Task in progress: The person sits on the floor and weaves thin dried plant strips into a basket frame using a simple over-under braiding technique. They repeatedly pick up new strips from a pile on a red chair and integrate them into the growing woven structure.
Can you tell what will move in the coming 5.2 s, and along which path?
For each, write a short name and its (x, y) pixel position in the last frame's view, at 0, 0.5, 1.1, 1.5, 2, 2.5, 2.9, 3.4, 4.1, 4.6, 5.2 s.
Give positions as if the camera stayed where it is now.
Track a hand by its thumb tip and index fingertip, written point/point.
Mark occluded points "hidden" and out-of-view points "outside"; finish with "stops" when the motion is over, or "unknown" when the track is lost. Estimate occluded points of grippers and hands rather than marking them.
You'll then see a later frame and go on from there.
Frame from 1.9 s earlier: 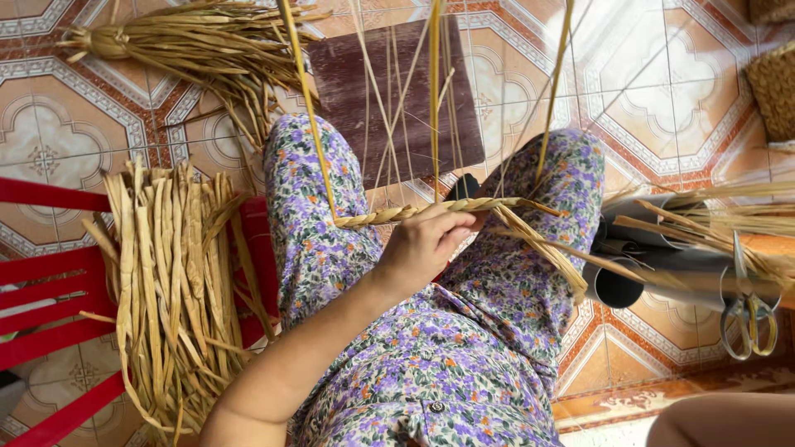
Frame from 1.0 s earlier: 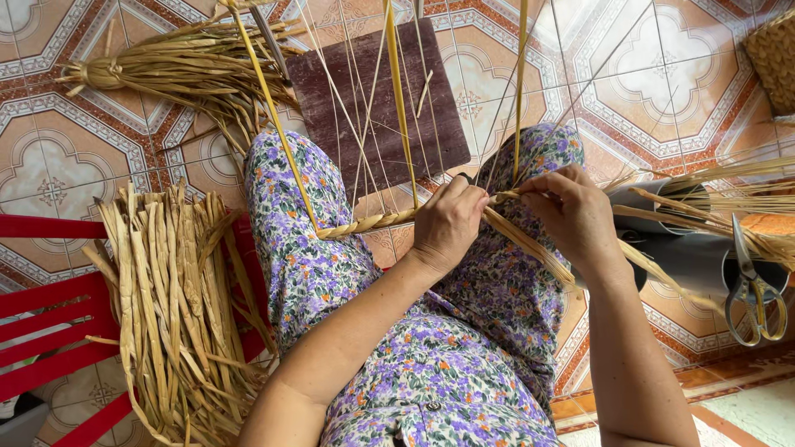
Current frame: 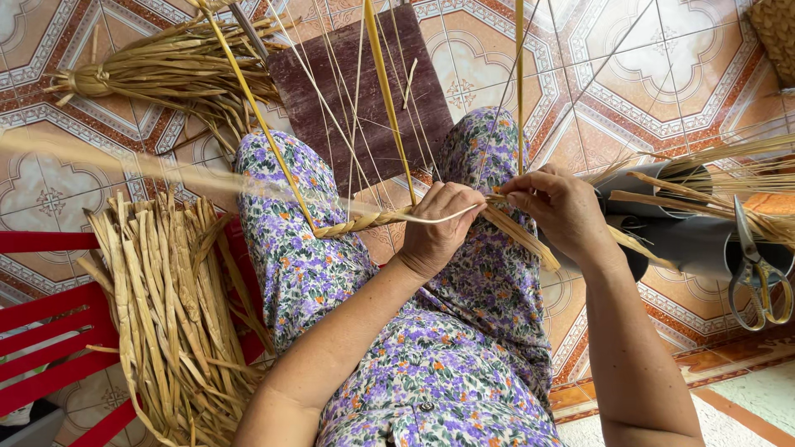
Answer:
dried plant strip: (522, 236) (511, 232) (510, 224) (558, 187) (563, 155) (609, 157) (620, 104) (687, 136) (622, 171) (533, 187) hidden
dried plant strip: (627, 241) (604, 237) (622, 254) (656, 236) (623, 258) (514, 197) (554, 238) (546, 240) (541, 240) (510, 205) (642, 167)
left hand: (483, 205)/(480, 200) (478, 207)/(477, 209) (489, 195)/(485, 185) (505, 204)/(501, 192) (498, 193)/(489, 188) (496, 186)/(487, 185) (500, 190)/(500, 186) (511, 191)/(507, 186) (507, 186)/(485, 170) (502, 179)/(496, 175) (514, 189)/(506, 181)
right hand: (510, 198)/(509, 187) (493, 201)/(496, 191) (518, 241)/(531, 231) (534, 199)/(538, 189) (532, 186)/(536, 164) (569, 170)/(558, 171) (522, 159)/(519, 159) (534, 191)/(538, 187) (522, 192)/(531, 191) (518, 216)/(528, 200) (529, 179)/(530, 168)

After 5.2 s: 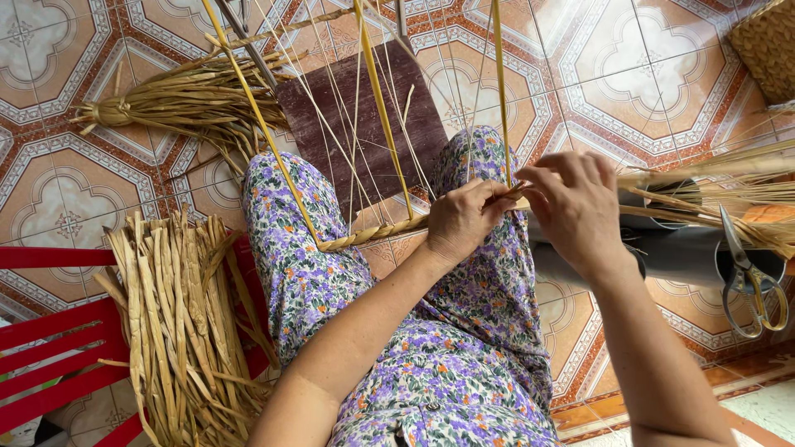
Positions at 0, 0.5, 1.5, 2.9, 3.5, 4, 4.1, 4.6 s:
dried plant strip: hidden hidden (538, 242) hidden (637, 215) (619, 184) (612, 183) (517, 141)
dried plant strip: (634, 181) (512, 84) (604, 139) (352, 179) (399, 209) (389, 212) (389, 216) (393, 190)
left hand: (513, 203)/(504, 196) (501, 193)/(494, 195) (507, 203)/(522, 179) (523, 209)/(522, 198) (514, 205)/(515, 200) (494, 196)/(500, 184) (489, 194)/(497, 184) (492, 176)/(496, 166)
right hand: (526, 193)/(527, 183) (503, 169)/(512, 152) (590, 181)/(589, 179) (505, 213)/(492, 188) (537, 199)/(540, 194) (517, 189)/(528, 175) (515, 190)/(520, 175) (509, 212)/(526, 161)

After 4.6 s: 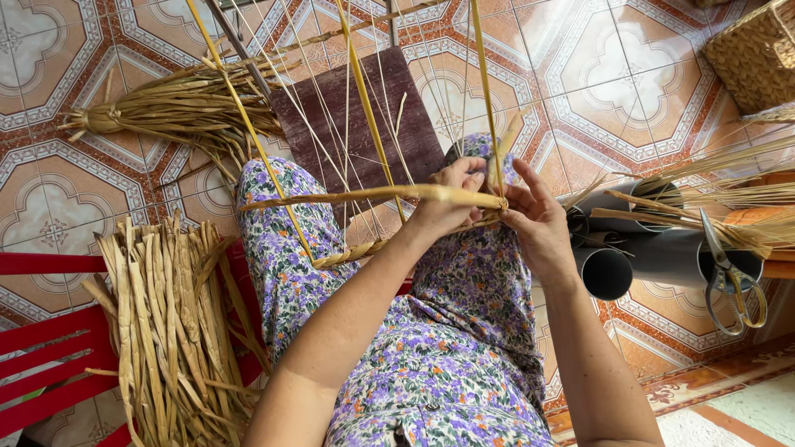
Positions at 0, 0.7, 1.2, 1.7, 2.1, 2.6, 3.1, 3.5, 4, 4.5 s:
dried plant strip: (506, 143) (410, 114) (428, 251) (411, 231) (432, 224) (337, 193) (311, 268) (304, 276) (302, 281) (307, 293)
dried plant strip: (385, 191) (361, 230) (367, 291) (406, 263) (376, 299) (392, 306) (376, 345) (334, 239) (338, 249) (360, 216)
left hand: (483, 177)/(486, 167) (449, 212)/(449, 210) (422, 261)/(424, 264) (460, 208)/(466, 202) (463, 166)/(474, 183) (430, 208)/(419, 163) (470, 257)/(459, 201) (437, 209)/(429, 200) (442, 194)/(442, 199) (453, 202)/(453, 208)
right hand: (500, 212)/(515, 162) (496, 210)/(491, 186) (480, 202)/(475, 188) (477, 192)/(480, 184) (481, 186)/(484, 180) (480, 197)/(475, 188) (478, 185)/(480, 171) (466, 205)/(463, 192) (464, 201)/(465, 193) (474, 197)/(474, 183)

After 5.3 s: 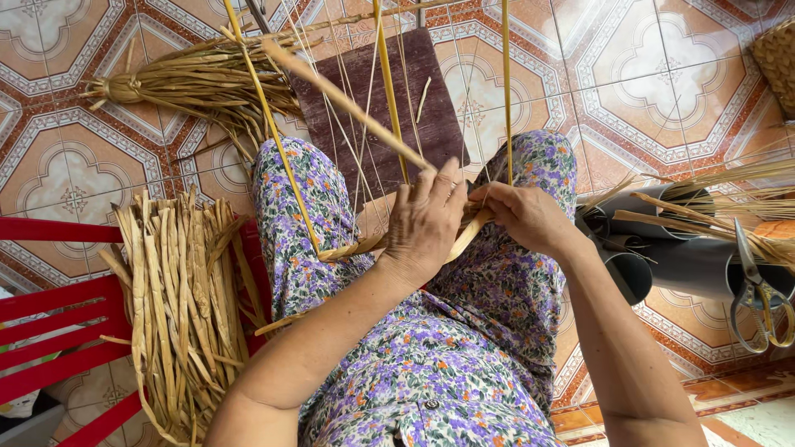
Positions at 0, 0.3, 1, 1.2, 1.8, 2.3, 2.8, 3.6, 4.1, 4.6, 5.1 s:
dried plant strip: (453, 251) (441, 259) (394, 290) (395, 289) (468, 230) (456, 218) (440, 200) (355, 209) (404, 110) (414, 112) (365, 245)
dried plant strip: (360, 114) (447, 226) (375, 246) (376, 246) (353, 259) (336, 258) (392, 233) (337, 256) (347, 276) (334, 286) (386, 285)
left hand: (453, 203)/(460, 182) (436, 235)/(430, 226) (313, 189)/(291, 153) (314, 186)/(292, 153) (468, 271)/(457, 197) (433, 219)/(451, 208) (432, 209)/(433, 192) (446, 173)/(459, 171) (452, 207)/(448, 206) (440, 212)/(429, 211) (366, 252)/(354, 246)
right hand: (485, 206)/(477, 197) (483, 195)/(490, 193) (489, 187)/(491, 186) (488, 185)/(488, 186) (499, 183)/(496, 175) (494, 192)/(489, 183) (478, 211)/(477, 194) (484, 191)/(483, 186) (473, 199)/(475, 197) (474, 206)/(472, 194) (473, 193)/(476, 186)

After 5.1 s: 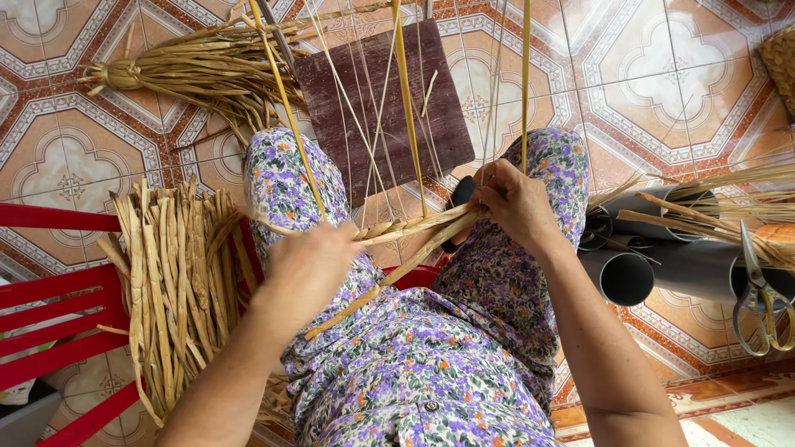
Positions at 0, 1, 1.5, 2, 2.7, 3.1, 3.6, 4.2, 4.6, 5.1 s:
dried plant strip: (366, 240) (310, 248) (316, 295) (327, 243) (385, 152) (332, 160) (298, 268) (301, 253) (311, 248) (340, 230)
dried plant strip: (388, 281) (423, 115) (369, 147) (444, 220) (330, 224) (317, 294) (329, 266) (400, 165) (398, 131) (394, 244)
left hand: (368, 247)/(356, 240) (454, 199)/(447, 198) (455, 200)/(455, 183) (428, 243)/(422, 215) (444, 191)/(440, 178) (429, 212)/(424, 188) (415, 241)/(423, 217) (424, 210)/(420, 193) (409, 174)/(391, 139) (371, 241)/(365, 241)
right hand: (477, 189)/(480, 182) (475, 191)/(475, 189) (463, 199)/(458, 203) (464, 185)/(465, 179) (459, 194)/(457, 187) (444, 205)/(440, 205) (458, 184)/(453, 187) (440, 189)/(447, 181) (429, 198)/(429, 196) (435, 197)/(425, 185)

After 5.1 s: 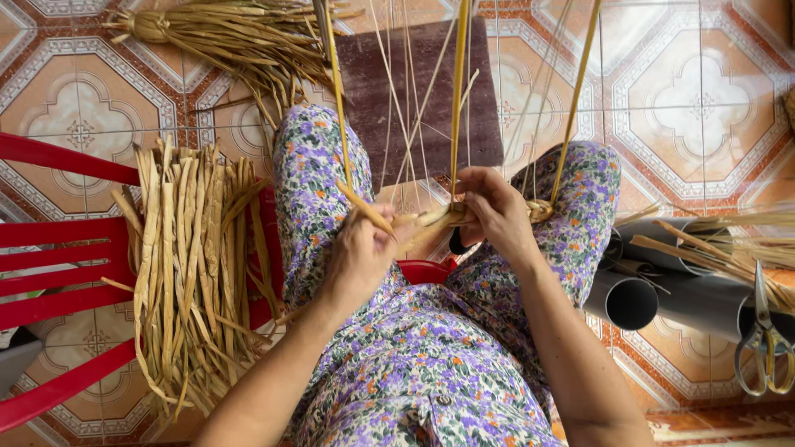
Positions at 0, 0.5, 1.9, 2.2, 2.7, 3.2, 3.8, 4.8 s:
dried plant strip: (370, 211) (348, 191) (318, 170) (331, 177) (401, 219) hidden hidden (313, 215)
dried plant strip: (422, 233) (413, 224) (405, 220) (401, 172) hidden hidden (418, 152) hidden
left hand: (402, 227)/(393, 226) (392, 204)/(383, 196) (400, 214)/(393, 208) (423, 202)/(424, 197) (396, 217)/(380, 202) (389, 226)/(393, 219) (411, 188)/(414, 181) (394, 232)/(387, 201)
right hand: (470, 192)/(461, 179) (446, 210)/(443, 198) (426, 215)/(425, 201) (437, 201)/(440, 193) (427, 209)/(421, 200) (439, 196)/(437, 195) (425, 197)/(426, 192) (410, 204)/(411, 200)

